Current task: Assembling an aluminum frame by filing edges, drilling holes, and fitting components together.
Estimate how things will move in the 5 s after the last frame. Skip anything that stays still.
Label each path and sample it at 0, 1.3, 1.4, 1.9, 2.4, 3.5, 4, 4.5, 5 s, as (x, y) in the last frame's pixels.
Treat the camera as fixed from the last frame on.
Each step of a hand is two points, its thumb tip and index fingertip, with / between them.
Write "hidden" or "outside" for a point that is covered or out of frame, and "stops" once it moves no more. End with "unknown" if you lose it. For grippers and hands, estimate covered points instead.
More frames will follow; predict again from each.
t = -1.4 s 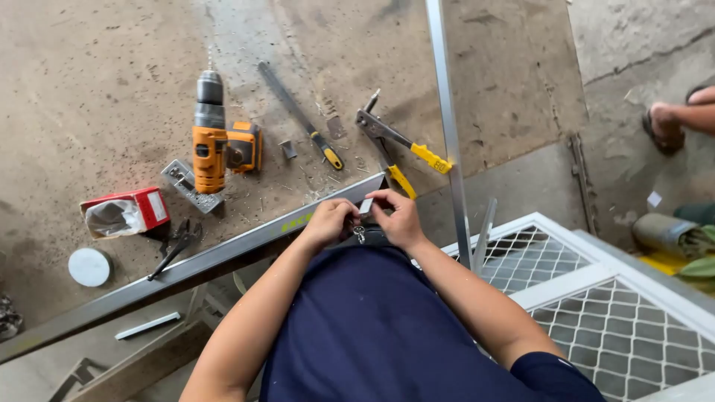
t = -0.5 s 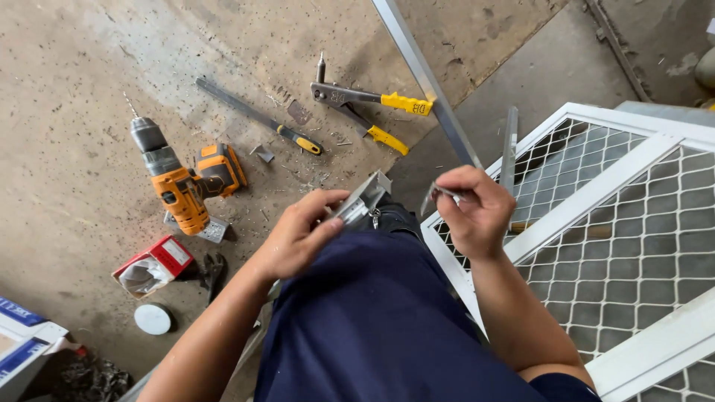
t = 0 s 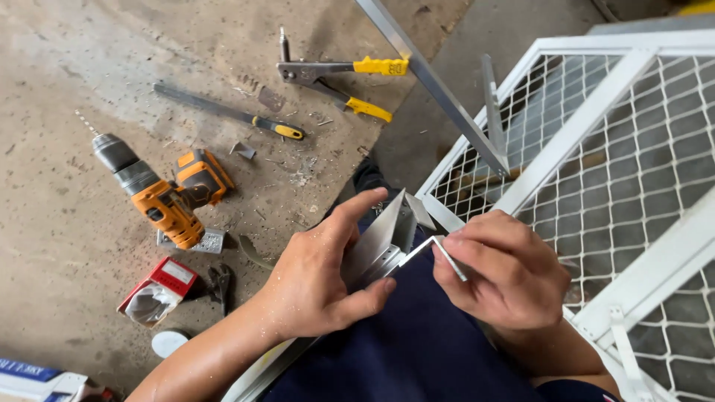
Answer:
long aluminum profile with yellow lettering: (296, 341) (305, 356) (304, 356) (301, 353) (297, 351) (297, 350) (296, 345) (279, 332) (262, 332)
small aluminum corner bracket: (436, 243) (404, 282) (403, 280) (399, 271) (397, 265) (396, 264) (390, 258) (370, 243) (377, 236)
yellow-handled rivet gun: (338, 82) (338, 82) (338, 82) (338, 82) (338, 82) (338, 82) (338, 82) (338, 82) (406, 102)
left hand: (388, 285)/(379, 192) (394, 305)/(403, 265) (395, 301)/(403, 263) (390, 292)/(395, 251) (393, 280)/(391, 240) (388, 278)/(387, 241) (375, 267)/(378, 238) (365, 255)/(363, 223) (369, 247)/(367, 207)
right hand: (435, 251)/(452, 242) (403, 291)/(411, 279) (402, 291)/(410, 276) (405, 283)/(406, 275) (404, 277)/(409, 266) (405, 276)/(409, 267) (488, 130)/(493, 117) (318, 111)/(320, 60) (394, 96)/(399, 51)

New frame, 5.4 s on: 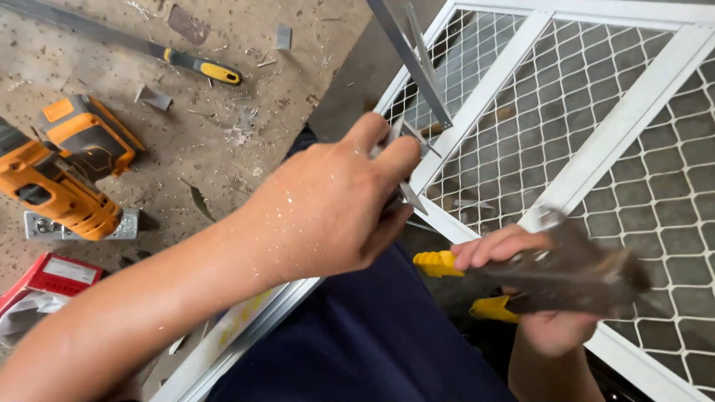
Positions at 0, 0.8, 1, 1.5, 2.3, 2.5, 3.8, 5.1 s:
long aluminum profile with yellow lettering: (251, 318) (240, 332) (231, 333) (238, 328) (260, 317) (265, 311) (259, 319) (250, 329)
small aluminum corner bracket: (410, 197) (414, 202) (414, 202) (406, 201) (396, 196) (401, 198) (413, 204) (425, 211)
yellow-handled rivet gun: (531, 279) (439, 273) (436, 268) (430, 256) (414, 255) (439, 252) (425, 278) (447, 281)
left hand: (405, 209)/(402, 163) (380, 208)/(386, 167) (374, 197)/(380, 168) (374, 183)/(372, 166) (362, 184)/(369, 164) (382, 197)/(381, 163) (370, 195)/(385, 169) (388, 227)/(394, 176)
right hand: (602, 308)/(496, 261) (475, 310)/(419, 263) (471, 308)/(415, 263) (465, 293)/(404, 263) (446, 288)/(409, 236) (476, 286)/(412, 246) (453, 321)/(427, 259) (482, 324)/(428, 277)

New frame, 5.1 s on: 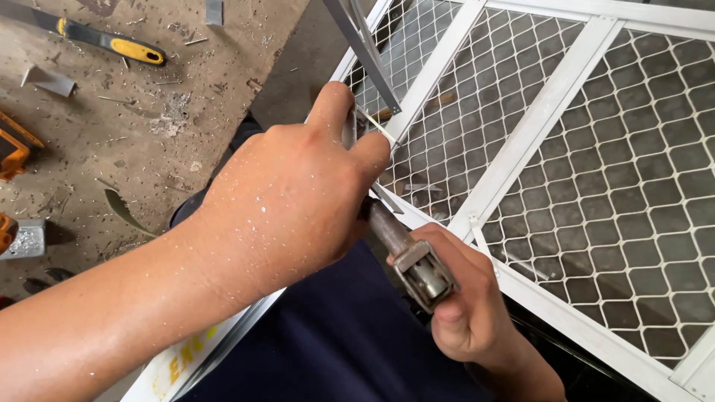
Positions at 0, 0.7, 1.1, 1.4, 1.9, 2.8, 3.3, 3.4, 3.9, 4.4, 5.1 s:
long aluminum profile with yellow lettering: (207, 344) (207, 341) (205, 346) (210, 345) (208, 344) (211, 338) (215, 336) (215, 338) (213, 341) (213, 341) (223, 344)
small aluminum corner bracket: (385, 199) (380, 194) (378, 192) (378, 194) (372, 191) (364, 187) (366, 184) (370, 188) (364, 187) (365, 188) (374, 195)
yellow-handled rivet gun: (416, 268) (384, 267) (395, 259) (397, 261) (400, 248) (388, 240) (376, 247) (397, 238) (371, 247) (371, 245) (395, 246)
left hand: (349, 217)/(352, 165) (335, 180)/(340, 163) (342, 179)/(341, 157) (338, 192)/(343, 165) (330, 178)/(328, 167) (326, 173)/(326, 162) (326, 183)/(332, 159) (336, 183)/(337, 159) (333, 180)/(339, 157) (333, 183)/(339, 158) (337, 201)/(340, 166)
right hand: (454, 309)/(394, 265) (405, 302)/(374, 244) (413, 316)/(371, 250) (375, 271)/(397, 236) (372, 260)/(389, 231) (363, 253)/(376, 233) (363, 240)/(383, 220) (368, 252)/(377, 237) (359, 240)/(379, 223) (377, 237)/(380, 218) (365, 249)/(382, 229)

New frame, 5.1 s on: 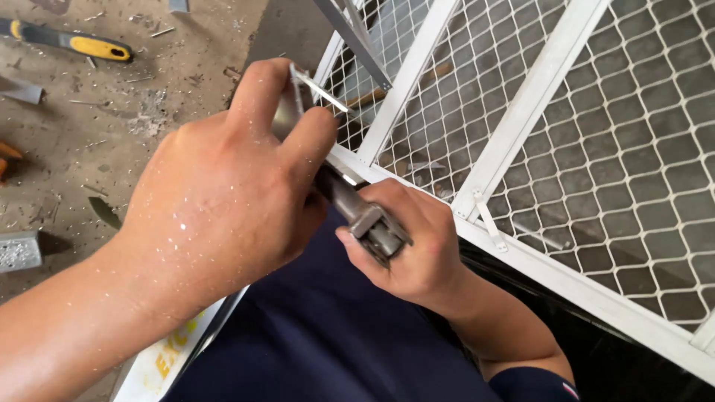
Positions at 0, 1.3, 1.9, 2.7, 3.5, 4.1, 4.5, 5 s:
long aluminum profile with yellow lettering: (184, 344) (191, 336) (172, 341) (164, 350) (128, 383) (132, 371) (268, 89) (241, 103)
small aluminum corner bracket: (344, 171) (361, 178) (353, 164) (356, 154) hidden hidden (306, 124) (266, 98)
yellow-handled rivet gun: (373, 226) (387, 237) (383, 208) (377, 202) (366, 190) (341, 181) (339, 176) (353, 164)
left hand: (305, 181)/(301, 141) (327, 202)/(321, 153) (315, 187)/(313, 136) (315, 160)/(312, 128) (317, 121)/(295, 46) (294, 146)/(255, 96) (279, 153)/(244, 79) (245, 154)/(220, 93)
right hand: (341, 232)/(358, 208) (421, 268)/(372, 209) (411, 240)/(370, 181) (409, 241)/(343, 185) (388, 212)/(364, 201) (363, 205)/(328, 180) (318, 207)/(315, 198) (326, 191)/(341, 185)

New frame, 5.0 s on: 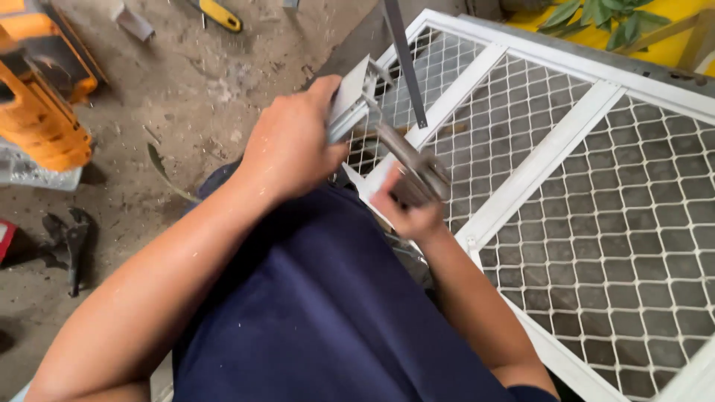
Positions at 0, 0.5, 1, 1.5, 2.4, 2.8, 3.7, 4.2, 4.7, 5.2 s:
long aluminum profile with yellow lettering: (350, 103) (416, 209) (437, 260) (444, 280) (433, 228) (55, 379) (85, 326) (52, 359) (97, 295) (123, 257)
small aluminum corner bracket: (372, 105) (460, 214) (508, 261) (527, 286) (493, 243) (326, 73) (292, 90) (288, 96) (285, 102) (281, 107)
yellow-handled rivet gun: (416, 179) (491, 207) (536, 257) (536, 272) (527, 261) (435, 165) outside outside stops
orange cordless drill: (34, 95) (34, 95) (34, 95) (34, 95) (34, 95) (34, 95) (34, 95) outside (328, 19) (374, 169)
left hand: (339, 144)/(334, 90) (418, 260)/(431, 173) (461, 299)/(522, 198) (459, 317)/(549, 236) (430, 286)/(466, 192) (302, 107)/(295, 71) (268, 131)/(254, 109) (261, 124)/(252, 107) (249, 137)/(246, 118) (254, 143)/(244, 119)
right hand: (387, 195)/(398, 194) (455, 216)/(454, 193) (522, 284)/(487, 241) (521, 304)/(488, 258) (517, 284)/(483, 244) (432, 172)/(421, 175) outside (66, 115)/(17, 42) (267, 113)/(235, 54) (341, 190)/(356, 199)

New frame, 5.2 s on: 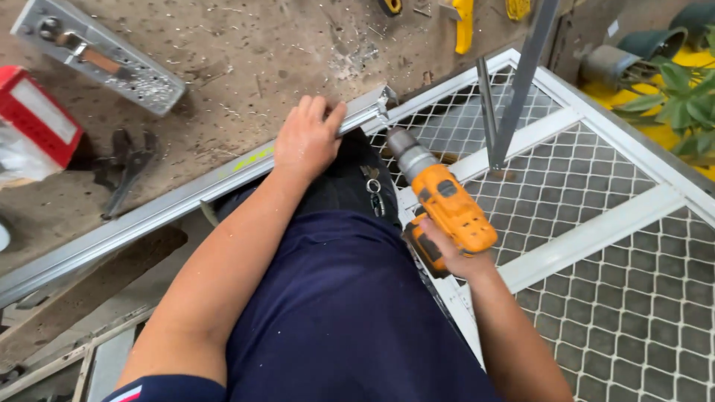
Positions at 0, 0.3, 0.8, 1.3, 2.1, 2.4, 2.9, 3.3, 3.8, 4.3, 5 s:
long aluminum profile with yellow lettering: (168, 209) (179, 190) (189, 177) (208, 161) (194, 171) (191, 179) (170, 217) (136, 262) (45, 399) stops
yellow-handled rivet gun: (480, 13) (480, 13) (480, 13) (480, 13) (480, 13) (480, 13) (480, 13) (480, 13) (480, 13) (539, 40) (537, 211)
orange cordless drill: (439, 201) (426, 187) (423, 179) (421, 177) (399, 166) (406, 166) (573, 63) outside outside outside outside
left hand: (338, 135)/(341, 108) (339, 133)/(341, 106) (338, 130)/(340, 106) (340, 125)/(341, 104) (341, 124)/(342, 105) (341, 129)/(342, 107) (340, 128)/(340, 109) (329, 138)/(333, 106) (55, 193)/(47, 185) (10, 148)/(15, 143) (27, 139)/(5, 142)
right hand: (417, 220)/(425, 232) (402, 208)/(408, 220) (402, 201)/(409, 216) (410, 204)/(411, 210) (387, 198)/(392, 190) (398, 201)/(404, 196) (517, 88)/(499, 85) outside outside (540, 40)/(530, 26) (530, 238)/(534, 230)

